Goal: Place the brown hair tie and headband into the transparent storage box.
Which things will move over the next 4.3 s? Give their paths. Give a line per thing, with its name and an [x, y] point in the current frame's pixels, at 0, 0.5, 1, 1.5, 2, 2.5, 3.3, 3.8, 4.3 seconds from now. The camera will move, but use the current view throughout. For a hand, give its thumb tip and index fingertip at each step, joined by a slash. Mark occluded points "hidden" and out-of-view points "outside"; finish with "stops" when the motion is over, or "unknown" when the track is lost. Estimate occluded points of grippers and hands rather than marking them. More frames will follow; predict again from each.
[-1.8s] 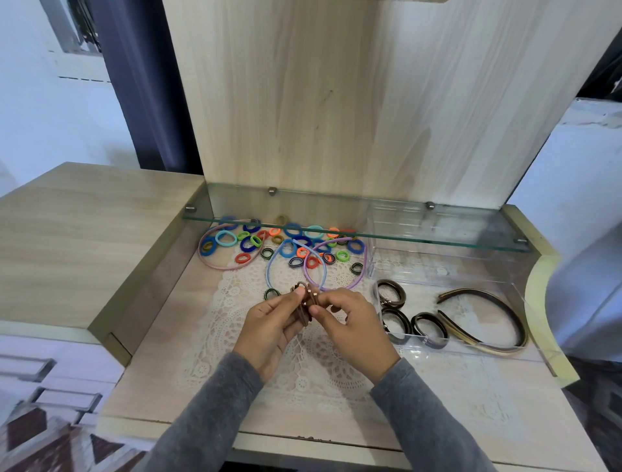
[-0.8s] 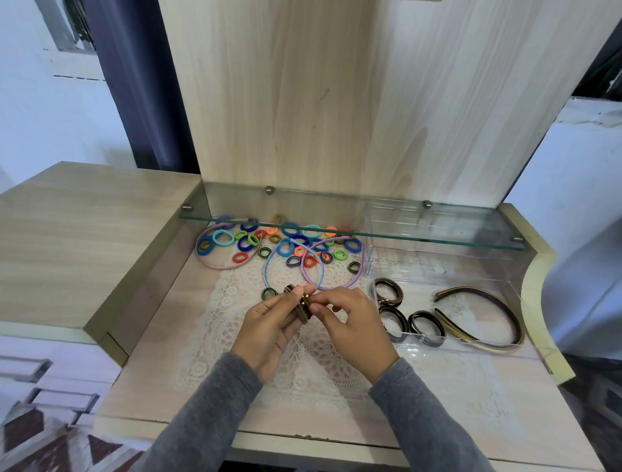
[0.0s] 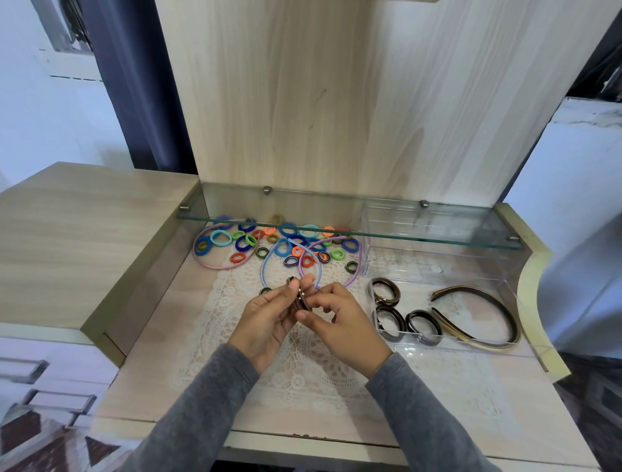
brown hair tie bundle: [298, 294] [300, 293] [296, 293] [300, 293] [302, 291] [329, 283] [414, 284] [417, 287] [419, 291]
left hand: [295, 284]/[310, 279] [299, 287]/[313, 284] [293, 285]/[307, 282] [296, 286]/[310, 280] [298, 283]/[313, 278] [326, 273]/[340, 269] [412, 272]/[399, 281] [408, 276]/[397, 273] [412, 270]/[400, 277]
right hand: [294, 313]/[292, 306] [302, 308]/[300, 302] [322, 289]/[317, 286] [309, 296]/[305, 289] [303, 305]/[299, 300] [325, 299]/[325, 291] [420, 314]/[423, 305] [425, 318]/[425, 310] [418, 299]/[415, 293]

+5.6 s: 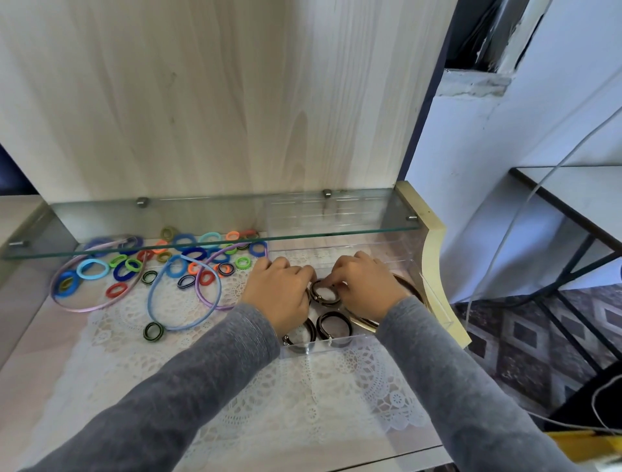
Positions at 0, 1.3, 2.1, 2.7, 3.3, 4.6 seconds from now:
left hand: [305, 285]/[313, 273] [313, 285]/[314, 277] [312, 284]/[316, 271] [309, 281]/[313, 271] [312, 283]/[314, 271] [284, 297]/[288, 296]
right hand: [335, 280]/[311, 284] [352, 277]/[342, 273] [335, 277]/[336, 272] [362, 277]/[344, 278] [351, 283]/[338, 280] [339, 287]/[329, 288]

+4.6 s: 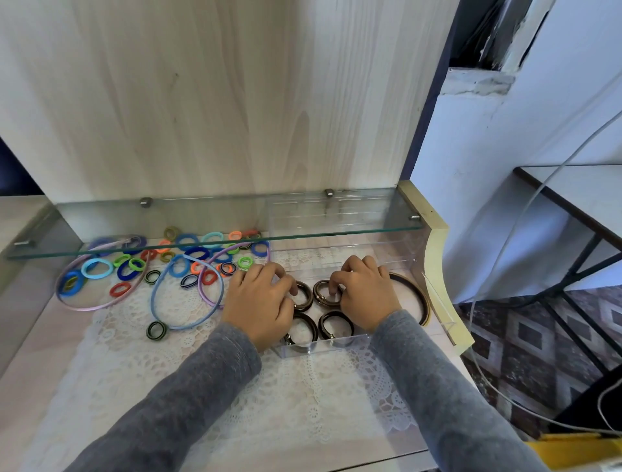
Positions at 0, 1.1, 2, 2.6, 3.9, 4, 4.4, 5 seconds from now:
brown hair tie bundle: [328, 294] [326, 299] [326, 298] [328, 282] [322, 256] [322, 253] [319, 238] [313, 221]
transparent storage drawer: [354, 309] [353, 309] [353, 309] [357, 295] [349, 272] [349, 269] [344, 253] [336, 237]
left hand: [285, 297]/[288, 296] [290, 342]/[276, 294] [289, 344]/[277, 303] [283, 327]/[273, 287] [281, 304]/[272, 269] [282, 300]/[272, 268] [281, 283]/[274, 284] [274, 263]/[260, 272]
right hand: [340, 287]/[330, 288] [415, 305]/[424, 283] [399, 336]/[435, 290] [408, 323]/[446, 274] [395, 295]/[429, 253] [393, 291]/[429, 249] [384, 271]/[430, 245] [375, 251]/[412, 241]

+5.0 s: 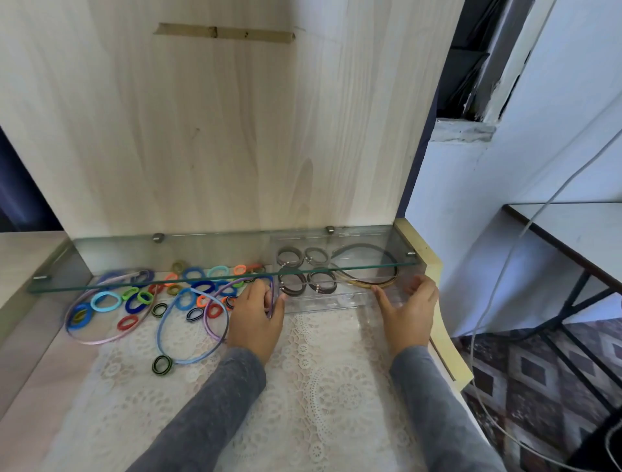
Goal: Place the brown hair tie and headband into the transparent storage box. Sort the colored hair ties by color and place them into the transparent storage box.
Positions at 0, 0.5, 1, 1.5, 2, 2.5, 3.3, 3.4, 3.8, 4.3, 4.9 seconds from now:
transparent storage drawer: [338, 297] [338, 297] [337, 297] [341, 312] [343, 314] [347, 333] [353, 349] [354, 349] [357, 344] stops
light blue headband: [192, 325] [192, 325] [192, 325] [192, 325] [192, 325] [192, 325] [192, 325] [192, 325] [192, 325] [192, 325] [180, 333]
left hand: [279, 297]/[267, 307] [290, 312]/[286, 293] [300, 324]/[294, 286] [291, 316]/[279, 297] [286, 321]/[275, 296] [284, 347]/[278, 319] [286, 363]/[279, 332] [287, 362]/[281, 332] [275, 355]/[280, 330] [210, 369]/[210, 339] [171, 383]/[184, 375]
right hand: [375, 286]/[410, 277] [360, 302]/[376, 291] [340, 318]/[349, 301] [353, 327]/[355, 324] [396, 317]/[412, 296] [407, 338]/[419, 308] [415, 353]/[427, 325] [418, 355]/[430, 328] [410, 347]/[430, 322] [250, 347]/[258, 314] [221, 362]/[223, 348]

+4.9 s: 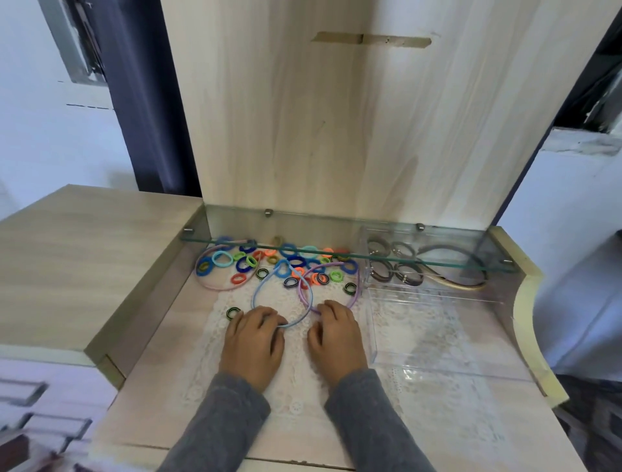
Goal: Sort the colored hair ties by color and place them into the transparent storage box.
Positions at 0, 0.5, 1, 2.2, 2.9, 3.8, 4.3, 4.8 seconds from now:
light blue headband: [282, 295] [289, 295] [271, 297] [279, 296] [209, 287] [185, 288] [221, 282] [240, 283]
purple headband: [328, 287] [327, 291] [324, 287] [287, 296] [219, 285] [195, 287] [230, 281] [248, 282]
pink headband: [227, 267] [227, 267] [227, 267] [227, 267] [238, 275] [217, 277] [241, 269] [256, 278]
left hand: [276, 332]/[282, 329] [279, 307]/[284, 303] [257, 295]/[262, 284] [279, 278]/[290, 278] [215, 261]/[224, 255] [188, 263]/[194, 253] [222, 260]/[227, 251] [239, 261]/[250, 253]
right hand: [316, 325]/[314, 315] [323, 326]/[321, 322] [327, 304]/[322, 301] [286, 275]/[285, 274] [257, 290]/[245, 278] [236, 282]/[232, 283] [253, 275]/[245, 275] [259, 289]/[253, 286]

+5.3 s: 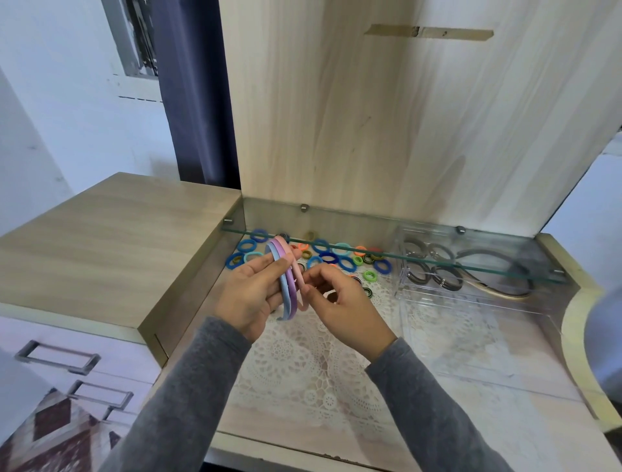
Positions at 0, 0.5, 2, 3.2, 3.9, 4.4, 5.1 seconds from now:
light blue headband: [282, 279] [290, 262] [323, 280] [470, 313] [469, 338] stops
purple headband: [289, 277] [296, 262] [334, 286] [474, 317] [470, 342] stops
pink headband: [295, 272] [301, 264] [344, 281] [481, 319] [476, 344] stops
left hand: [288, 257]/[296, 250] [297, 258]/[304, 252] [327, 280]/[333, 276] [443, 288]/[450, 278] [450, 314]/[446, 309] [448, 314]/[450, 312] [443, 340]/[454, 315]
right hand: [302, 284]/[296, 284] [292, 276]/[300, 256] [342, 249]/[353, 235] [512, 323]/[522, 314] [507, 348]/[508, 344] [512, 343]/[497, 325] [513, 338]/[496, 329]

